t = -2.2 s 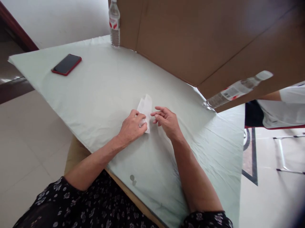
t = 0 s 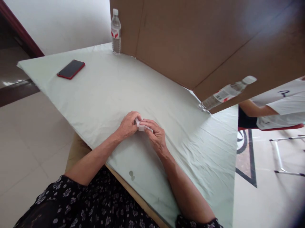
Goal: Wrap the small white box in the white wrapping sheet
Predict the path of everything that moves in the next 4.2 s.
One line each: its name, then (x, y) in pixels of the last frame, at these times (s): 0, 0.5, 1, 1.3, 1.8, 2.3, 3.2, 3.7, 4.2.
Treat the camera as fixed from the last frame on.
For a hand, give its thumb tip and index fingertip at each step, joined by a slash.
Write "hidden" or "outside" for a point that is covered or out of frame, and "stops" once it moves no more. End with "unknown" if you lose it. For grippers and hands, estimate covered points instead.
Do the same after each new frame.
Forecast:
white bubble wrap sheet: (142, 126) (139, 127) (141, 122) (142, 120) (140, 119) (140, 120) (140, 121) (140, 122) (138, 123)
left hand: (141, 124)/(140, 121) (138, 130)/(140, 122) (141, 118)/(134, 123) (141, 123)/(143, 114) (141, 124)/(138, 108) (140, 124)/(139, 109) (141, 122)/(143, 115) (141, 121)/(143, 117) (140, 117)/(141, 117)
right hand: (143, 126)/(138, 125) (142, 130)/(137, 128) (140, 126)/(145, 109) (142, 120)/(144, 107) (141, 124)/(143, 114) (141, 123)/(140, 112) (141, 120)/(143, 112) (142, 111)/(142, 114) (141, 119)/(139, 120)

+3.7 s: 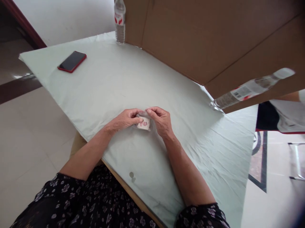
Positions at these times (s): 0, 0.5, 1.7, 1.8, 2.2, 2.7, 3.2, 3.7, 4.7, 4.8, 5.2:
white bubble wrap sheet: (143, 121) (141, 122) (144, 118) (144, 117) (145, 117) (142, 117) (146, 118) (148, 117) (149, 111) (149, 112) (151, 110)
small white box with red logo: (143, 124) (142, 122) (144, 118) (144, 118) (145, 117) (142, 117) (146, 118) (144, 125) (144, 121) (144, 121) (146, 118)
left hand: (144, 120)/(147, 115) (143, 115)/(145, 115) (136, 124)/(141, 104) (137, 126)/(142, 104) (139, 123)/(142, 103) (139, 123)/(141, 103) (140, 125)/(146, 104) (147, 124)/(146, 103) (145, 116)/(139, 107) (143, 116)/(139, 108) (128, 109)/(128, 112)
right hand: (146, 109)/(146, 112) (145, 118)/(142, 118) (144, 126)/(151, 104) (144, 126)/(151, 104) (144, 123)/(148, 106) (146, 119)/(147, 113) (151, 108)/(148, 110) (159, 87)/(156, 91) (158, 107)/(158, 111) (157, 106)/(157, 110) (164, 106)/(164, 109)

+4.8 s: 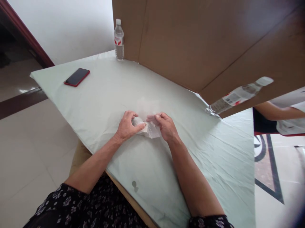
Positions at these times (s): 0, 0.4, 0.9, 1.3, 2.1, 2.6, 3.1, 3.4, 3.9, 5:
white bubble wrap sheet: (148, 120) (149, 118) (148, 116) (147, 117) (141, 126) stops
small white box with red logo: (144, 129) (146, 125) (146, 125) (146, 125) (146, 122) (175, 125) stops
left hand: (143, 124)/(138, 117) (128, 117)/(128, 120) (138, 121)/(141, 116) (132, 113)/(135, 117) (138, 138)/(139, 123) (134, 137)/(139, 120) (136, 136)/(139, 116) (136, 132)/(138, 117) (136, 140)/(137, 122) (135, 137)/(137, 124)
right hand: (155, 115)/(155, 118) (162, 114)/(162, 116) (155, 116)/(155, 115) (154, 132)/(151, 131) (145, 129)/(146, 116) (172, 128)/(180, 123) (145, 127)/(147, 116) (144, 129)/(148, 118) (144, 128)/(148, 118) (146, 126)/(149, 118)

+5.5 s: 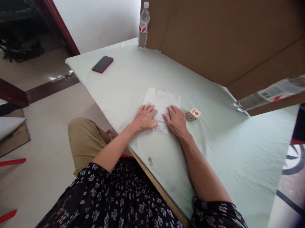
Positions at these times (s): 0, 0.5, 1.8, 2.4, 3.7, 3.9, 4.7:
small white box with red logo: (193, 115) (193, 115) (192, 114) (164, 112) stops
left hand: (156, 123)/(156, 112) (156, 122)/(157, 111) (152, 120)/(153, 109) (151, 121)/(153, 107) (150, 121)/(153, 107) (150, 121)/(153, 107) (146, 131)/(154, 124)
right hand: (164, 113)/(167, 107) (164, 113)/(166, 107) (188, 114)/(194, 105) (163, 117)/(164, 105) stops

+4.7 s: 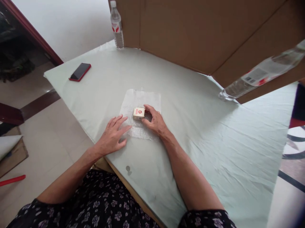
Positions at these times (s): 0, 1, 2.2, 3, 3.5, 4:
white bubble wrap sheet: (141, 114) (140, 106) (141, 109) stops
small white box with red logo: (139, 114) (140, 113) (138, 118) (139, 119) (134, 117) (135, 119)
left hand: (124, 136)/(131, 128) (132, 115)/(132, 116) (136, 114)/(133, 117) (137, 115)/(135, 115) (128, 114)/(133, 106) (121, 112)/(119, 108)
right hand: (142, 120)/(141, 106) (146, 120)/(145, 115) (144, 117)/(146, 120) (154, 113)/(153, 112) (138, 121)/(135, 120) (137, 122)/(134, 120)

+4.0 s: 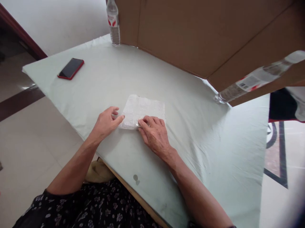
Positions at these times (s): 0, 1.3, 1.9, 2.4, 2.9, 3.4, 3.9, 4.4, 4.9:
white bubble wrap sheet: (142, 114) (147, 113) (150, 114) (151, 117) (151, 116) (149, 115) (146, 114) (149, 115) (147, 116)
small white box with red logo: (139, 124) hidden hidden (146, 125) (147, 126) (146, 127) hidden hidden hidden
left hand: (124, 117)/(120, 112) (133, 119)/(131, 120) (137, 124)/(142, 121) (141, 124)/(144, 123) (143, 126)/(146, 122) (144, 125)/(146, 123) (142, 127)/(146, 120) (144, 125)/(146, 115) (143, 125)/(151, 123)
right hand: (141, 127)/(138, 124) (141, 125)/(138, 125) (144, 130)/(140, 127) (164, 126)/(168, 121) (155, 124)/(165, 110) (152, 123)/(159, 108) (149, 127)/(146, 113) (152, 127)/(147, 113) (153, 117)/(149, 112)

